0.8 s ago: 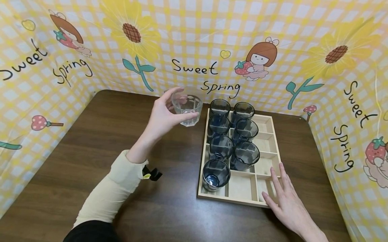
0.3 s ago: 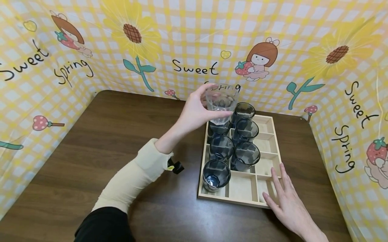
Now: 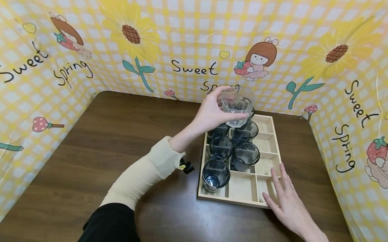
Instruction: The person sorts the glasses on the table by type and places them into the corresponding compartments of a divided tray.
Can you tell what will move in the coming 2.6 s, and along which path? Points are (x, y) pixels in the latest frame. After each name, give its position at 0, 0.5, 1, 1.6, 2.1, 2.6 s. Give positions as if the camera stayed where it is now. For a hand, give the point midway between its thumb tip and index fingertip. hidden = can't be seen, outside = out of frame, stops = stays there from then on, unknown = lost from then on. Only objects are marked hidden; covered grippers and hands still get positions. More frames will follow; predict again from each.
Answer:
clear faceted glass: (236, 111) (258, 106) (273, 108) (271, 114) (268, 118) (267, 119)
left hand: (232, 102) (253, 102) (265, 104) (263, 110) (260, 115) (255, 121)

